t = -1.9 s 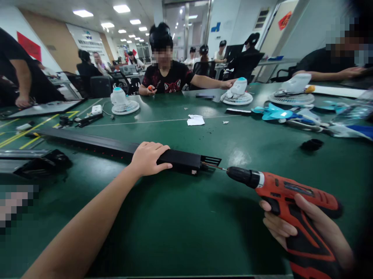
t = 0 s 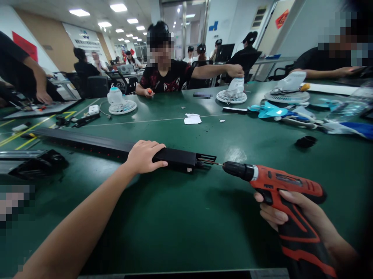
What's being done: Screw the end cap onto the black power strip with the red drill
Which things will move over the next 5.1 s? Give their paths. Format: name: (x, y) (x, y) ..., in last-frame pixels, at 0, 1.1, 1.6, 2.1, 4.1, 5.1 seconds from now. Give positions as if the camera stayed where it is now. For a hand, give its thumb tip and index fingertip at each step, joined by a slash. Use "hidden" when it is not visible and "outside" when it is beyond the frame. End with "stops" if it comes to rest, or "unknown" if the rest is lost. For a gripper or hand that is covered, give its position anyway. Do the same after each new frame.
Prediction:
right hand: (276, 191)/(259, 201) (275, 192)/(257, 199) (275, 186)/(262, 198) (283, 178)/(261, 181) unknown

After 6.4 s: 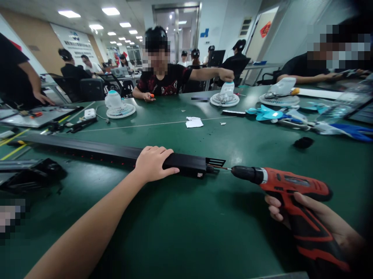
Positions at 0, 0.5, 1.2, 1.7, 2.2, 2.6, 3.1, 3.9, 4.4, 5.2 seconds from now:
right hand: (288, 198)/(275, 199) (283, 197)/(277, 201) (284, 195)/(280, 203) (286, 196)/(275, 198) (283, 192)/(282, 199) (282, 191)/(283, 199) (284, 194)/(276, 200) (299, 186)/(272, 200) (299, 185)/(279, 193) (300, 187)/(282, 197)

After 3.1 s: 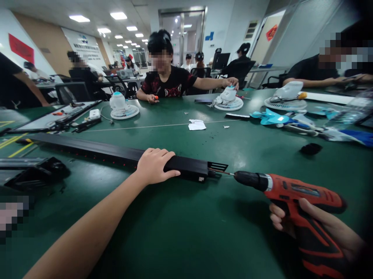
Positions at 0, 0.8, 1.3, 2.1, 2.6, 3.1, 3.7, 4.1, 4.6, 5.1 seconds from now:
red and black cordless drill: (297, 201) (299, 201) (298, 201) (298, 201) (299, 201) (293, 199) (306, 205) (304, 205) (301, 204) (299, 204)
right hand: (290, 203)/(281, 208) (305, 195)/(277, 208) (305, 194)/(284, 202) (307, 196)/(288, 206) (303, 197)/(286, 203) (297, 196)/(277, 198) (311, 202)/(276, 194) unknown

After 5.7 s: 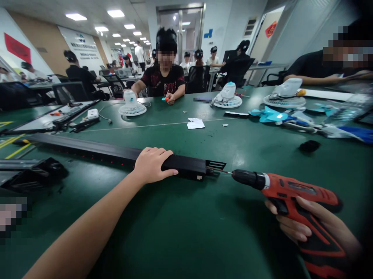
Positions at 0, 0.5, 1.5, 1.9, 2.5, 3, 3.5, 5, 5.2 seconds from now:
red and black cordless drill: (294, 201) (294, 201) (294, 201) (295, 201) (296, 202) (295, 200) (295, 193) (291, 200) (292, 200)
right hand: (291, 195)/(278, 209) (291, 196)/(279, 210) (290, 194)/(277, 209) (291, 196)/(276, 209) (293, 196)/(280, 210) (291, 194)/(277, 209) (288, 188)/(276, 200) (296, 199)/(267, 197) unknown

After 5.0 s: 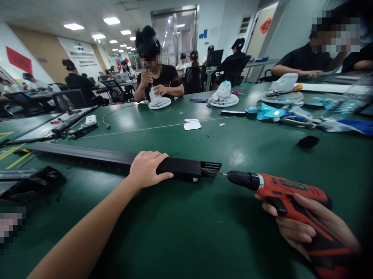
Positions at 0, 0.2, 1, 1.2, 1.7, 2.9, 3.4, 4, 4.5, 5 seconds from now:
red and black cordless drill: (288, 200) (288, 200) (290, 198) (290, 198) (290, 193) (286, 190) (285, 193) (286, 193) stops

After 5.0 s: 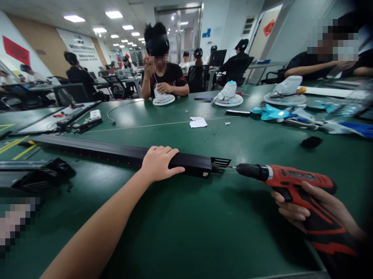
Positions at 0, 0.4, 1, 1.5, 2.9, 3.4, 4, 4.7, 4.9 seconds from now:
right hand: (295, 181)/(283, 196) (292, 183)/(280, 193) (291, 185)/(280, 194) (295, 184)/(274, 192) (295, 182)/(276, 180) (295, 183)/(273, 179) stops

